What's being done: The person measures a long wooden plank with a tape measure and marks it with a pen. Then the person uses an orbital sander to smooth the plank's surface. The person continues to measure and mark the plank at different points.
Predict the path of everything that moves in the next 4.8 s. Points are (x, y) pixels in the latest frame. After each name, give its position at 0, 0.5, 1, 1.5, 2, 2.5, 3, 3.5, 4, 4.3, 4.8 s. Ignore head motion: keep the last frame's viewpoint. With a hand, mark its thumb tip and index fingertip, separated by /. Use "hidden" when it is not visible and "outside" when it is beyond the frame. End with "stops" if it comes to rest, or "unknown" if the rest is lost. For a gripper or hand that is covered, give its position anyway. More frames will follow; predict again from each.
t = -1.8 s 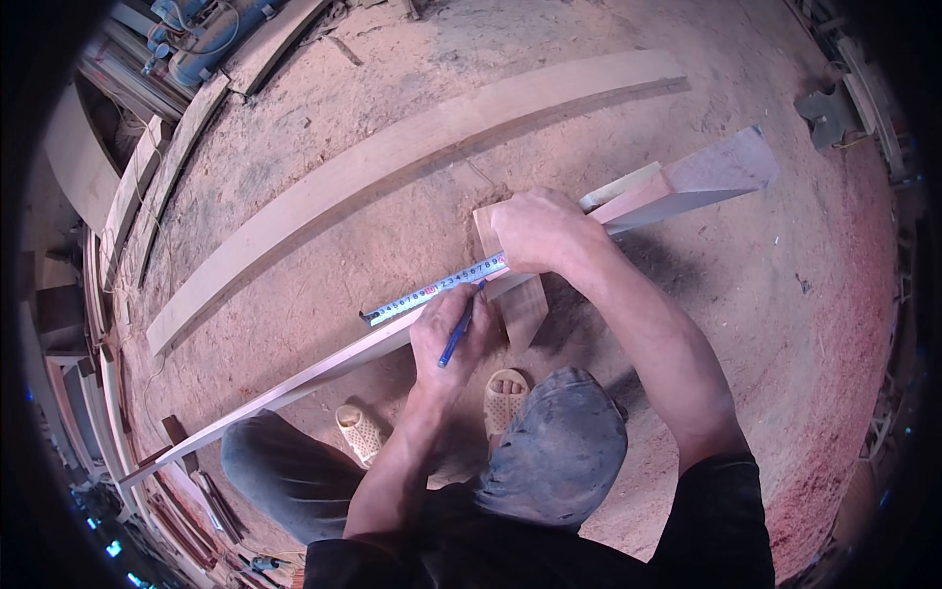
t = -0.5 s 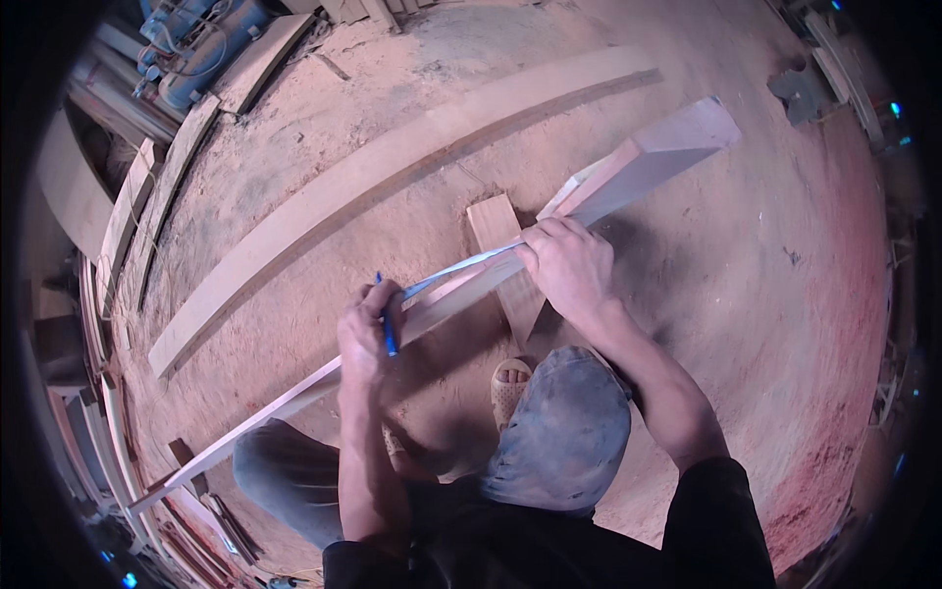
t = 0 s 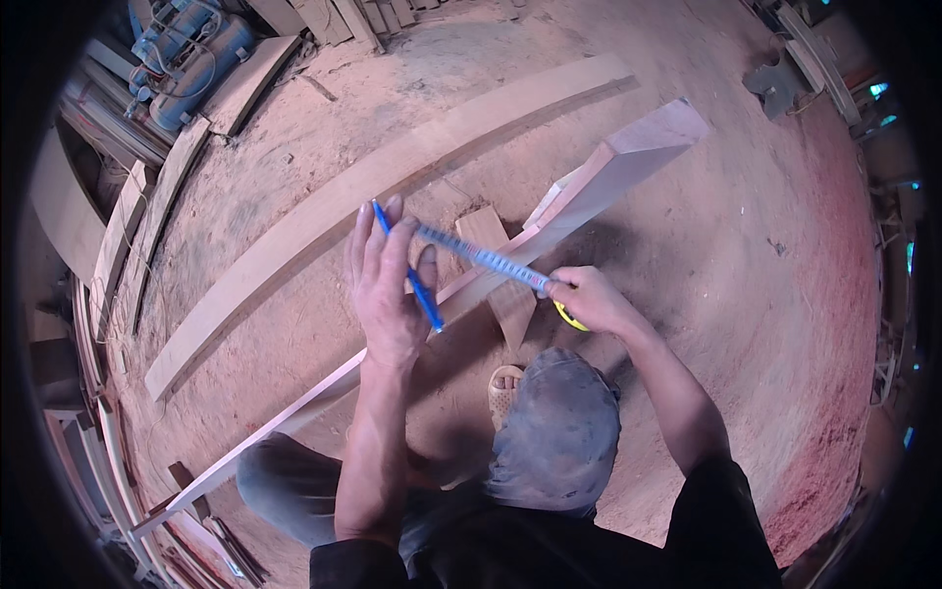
yellow tape measure: (565, 309) (562, 305) (491, 269) (488, 252) (495, 254) (491, 255) (490, 256) (489, 255) (494, 259) (582, 302) (471, 348)
blue pen: (408, 268) (364, 293) (420, 297) (428, 299) (434, 292) (432, 292) (429, 290) (428, 294) (437, 287) (416, 282) (423, 324)
left hand: (414, 253)/(406, 223) (384, 279)/(378, 265) (422, 297)/(423, 282) (434, 295)/(432, 285) (440, 294)/(441, 282) (438, 295)/(437, 285) (438, 294)/(436, 284) (438, 295)/(437, 285) (440, 294)/(441, 285) (421, 253)/(413, 235) (448, 320)/(458, 325)
right hand: (544, 285)/(548, 298) (539, 275)/(544, 289) (531, 264)/(548, 256) (517, 241)/(536, 238) (521, 244)/(535, 235) (520, 247)/(537, 240) (518, 249)/(532, 244) (520, 247)/(531, 244) (525, 251)/(538, 245) (548, 279)/(557, 288) (456, 304)/(447, 310)

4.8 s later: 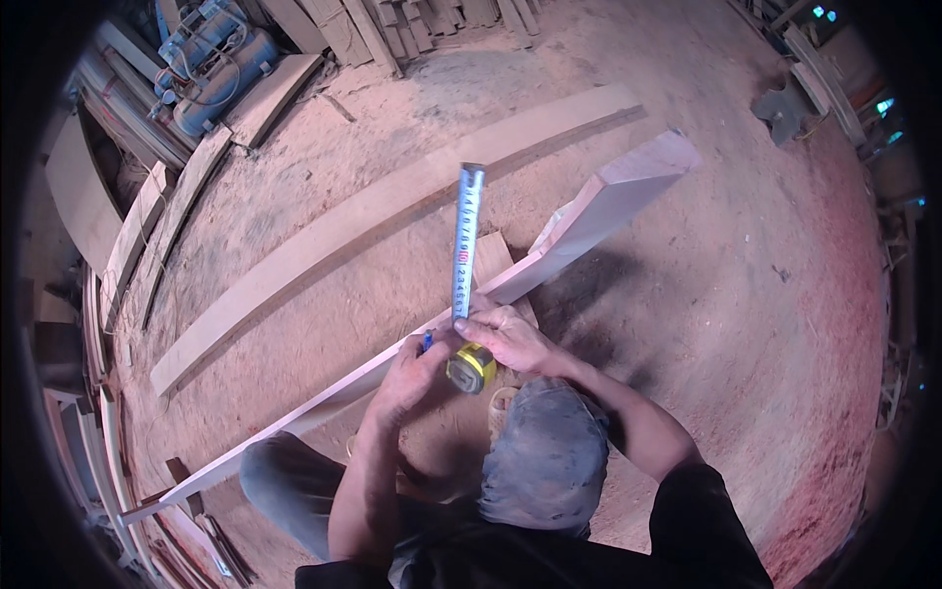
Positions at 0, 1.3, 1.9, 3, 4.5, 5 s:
yellow tape measure: (471, 367) (424, 381) (404, 379) (429, 356) (427, 390) (427, 386)
blue pen: (427, 342) (421, 332) (631, 331) (532, 276) (547, 298) (553, 301)
left hand: (451, 338)/(460, 344) (432, 340)/(430, 345) (416, 341)/(418, 343) (444, 314)/(443, 315) (434, 336)/(425, 347) (440, 334)/(433, 346)
right hand: (459, 324)/(450, 330) (418, 336)/(404, 319) (672, 288)/(647, 281) (511, 273)/(512, 263) (519, 293)/(515, 315) (527, 297)/(519, 310)

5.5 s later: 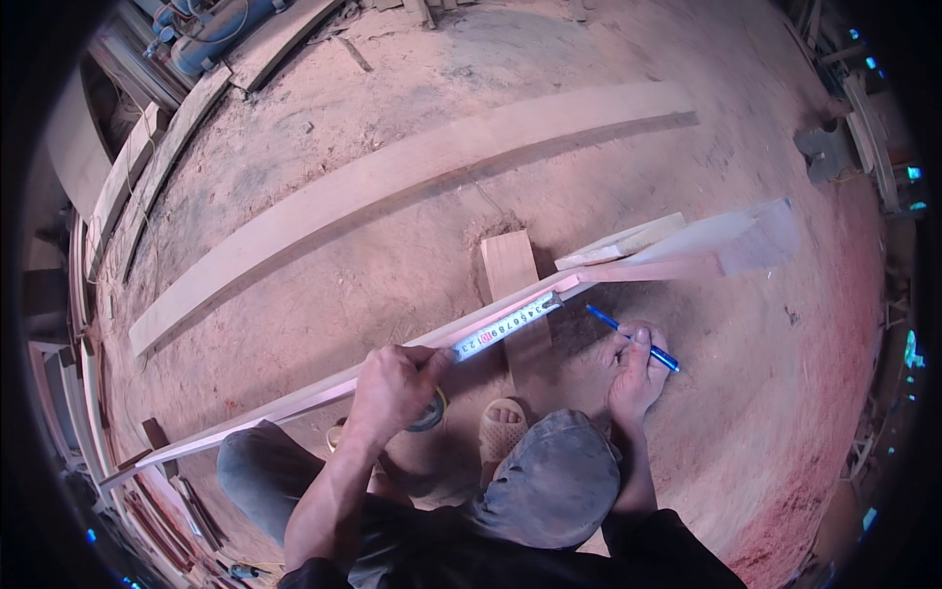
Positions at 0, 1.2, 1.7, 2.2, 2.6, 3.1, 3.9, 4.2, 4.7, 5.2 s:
blue pen: (634, 339) (601, 355) (602, 352) (607, 351) (607, 351) (608, 354) (660, 380) (605, 532) (372, 564) (383, 548)
left hand: (448, 354)/(435, 361) (449, 358)/(438, 359) (447, 360)/(438, 358) (446, 360)/(437, 358) (448, 362)/(439, 357) (448, 359)/(436, 359) (440, 444)/(412, 432) (472, 455)/(467, 447) (457, 465)/(442, 479) (452, 450)/(448, 452)
right hand: (645, 333)/(618, 330) (599, 343)/(585, 346) (599, 341)/(585, 344) (606, 339)/(591, 342) (606, 339)/(591, 341) (609, 343)/(594, 345) (668, 370)/(647, 366) (604, 569)/(578, 525) (351, 577)/(341, 564) (358, 565)/(354, 550)

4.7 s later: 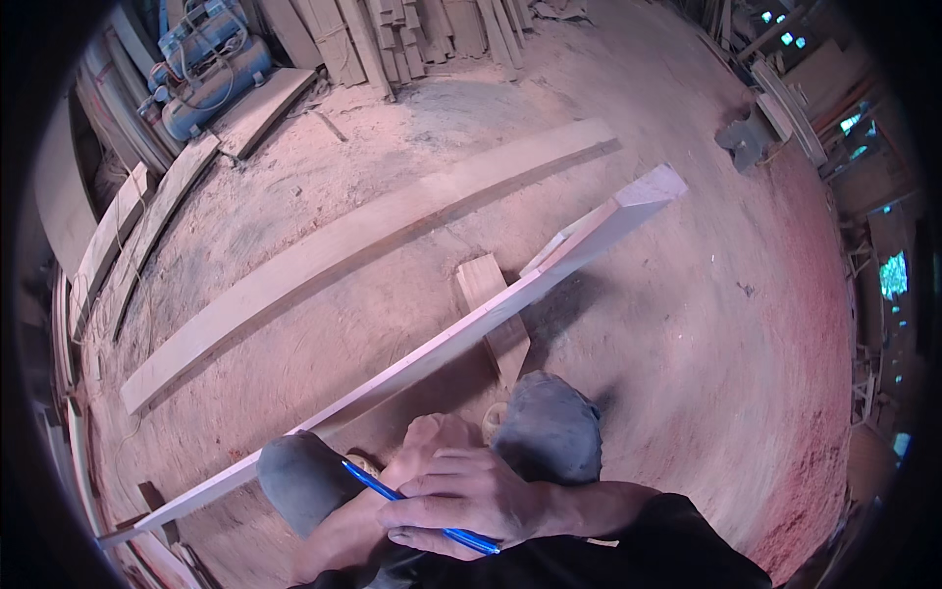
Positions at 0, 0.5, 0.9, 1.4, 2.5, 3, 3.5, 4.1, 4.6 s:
blue pen: (419, 508) (427, 491) (436, 499) (453, 495) (450, 502) (446, 502) (444, 504) (452, 505) (549, 357)
left hand: (471, 450)/(460, 465) (463, 441)/(460, 444) (464, 442)/(461, 441) (484, 434)/(478, 439) (479, 435)/(469, 440) (485, 424)/(473, 439) (471, 432)/(467, 435) (481, 423)/(469, 421) (532, 389)/(485, 319)
right hand: (400, 532)/(389, 512) (405, 517)/(400, 497) (409, 524)/(401, 501) (430, 524)/(419, 505) (425, 524)/(418, 511) (422, 525)/(417, 511) (421, 529)/(418, 510) (428, 536)/(423, 509) (535, 367)/(517, 363)

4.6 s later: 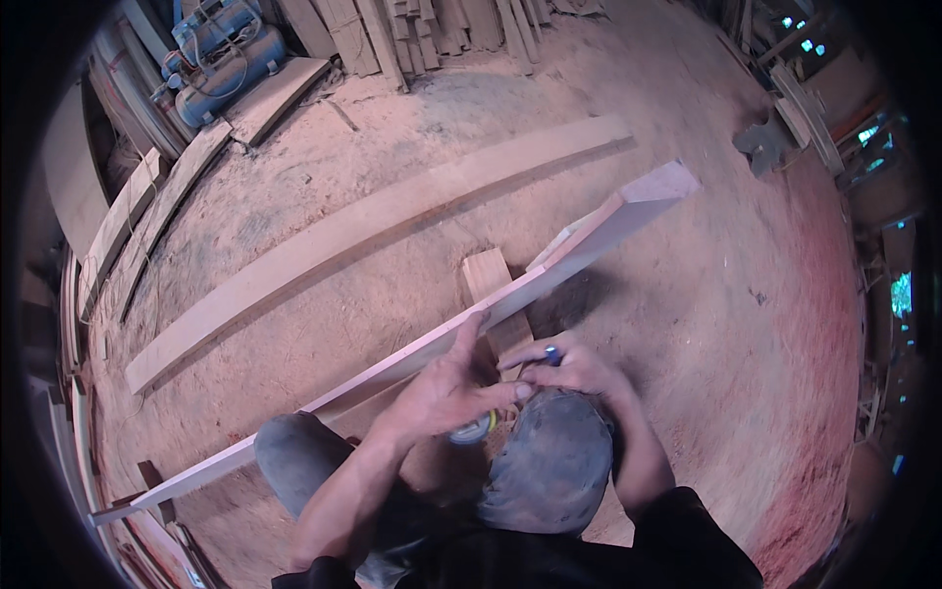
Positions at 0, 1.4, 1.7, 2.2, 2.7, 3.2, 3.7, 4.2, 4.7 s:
yellow tape measure: (473, 427) (495, 417) (495, 414) (491, 414) (494, 411) hidden hidden hidden (426, 401)
blue pen: (549, 356) (534, 352) (525, 353) (527, 366) (539, 346) (535, 362) (508, 321) (275, 382) (87, 459)
left hand: (527, 389)/(486, 315) (526, 373)/(517, 369) (525, 369)/(519, 362) (520, 360)/(497, 345) (527, 370)/(506, 354) (482, 399)/(475, 385) (475, 338)/(481, 326) (267, 395)/(271, 391) (97, 446)/(105, 435)
right hand: (534, 366)/(516, 361) (516, 380)/(514, 366) (512, 381)/(506, 369) (508, 384)/(498, 373) (528, 332)/(519, 352) (521, 343)/(525, 364) (490, 318)/(481, 325) (406, 424)/(401, 418) (437, 408)/(431, 410)

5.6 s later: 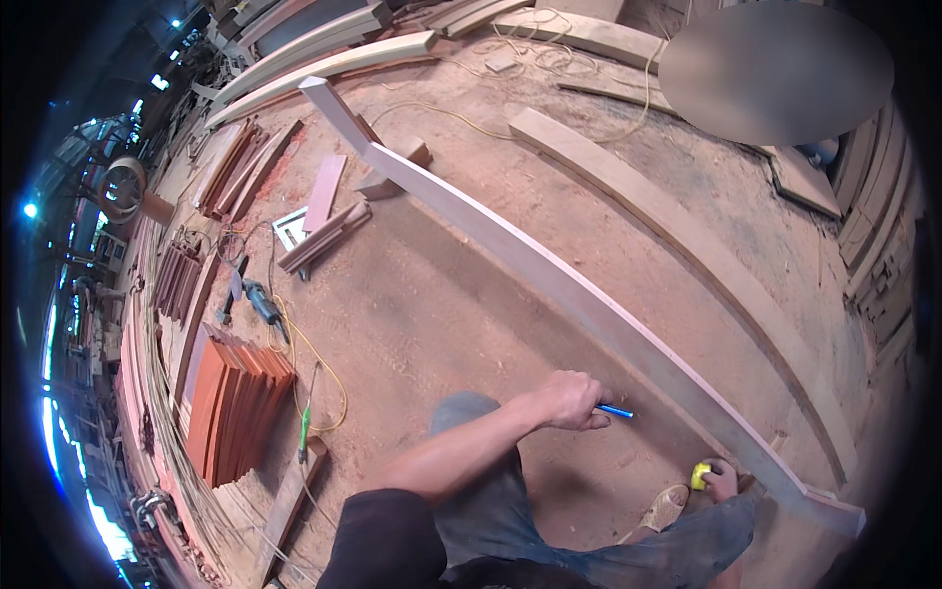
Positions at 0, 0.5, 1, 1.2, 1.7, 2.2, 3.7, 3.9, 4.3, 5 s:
yellow tape measure: (704, 476) (728, 478) (683, 497) (684, 492) (647, 482) (634, 474) hidden hidden hidden hidden
blue pen: (612, 411) (686, 448) (641, 451) (646, 463) (630, 445) (621, 433) (387, 189) (399, 177) (405, 185) (404, 184)
left hand: (602, 417)/(594, 408) (690, 463)/(696, 466) (654, 485)/(671, 465) (651, 490)/(674, 463) (631, 475)/(641, 464) (631, 459)/(632, 461) (392, 190)/(392, 184) (395, 185)/(395, 161) (402, 197)/(402, 168) (409, 194)/(403, 167)
right hand: (705, 478)/(706, 464) (701, 484)/(726, 462) (701, 465)/(698, 463) (711, 457)/(694, 460) (631, 487)/(667, 435) (617, 475)/(640, 437) (632, 479)/(651, 462) (628, 464)/(649, 451) (622, 450)/(643, 436) (629, 443)/(650, 430)

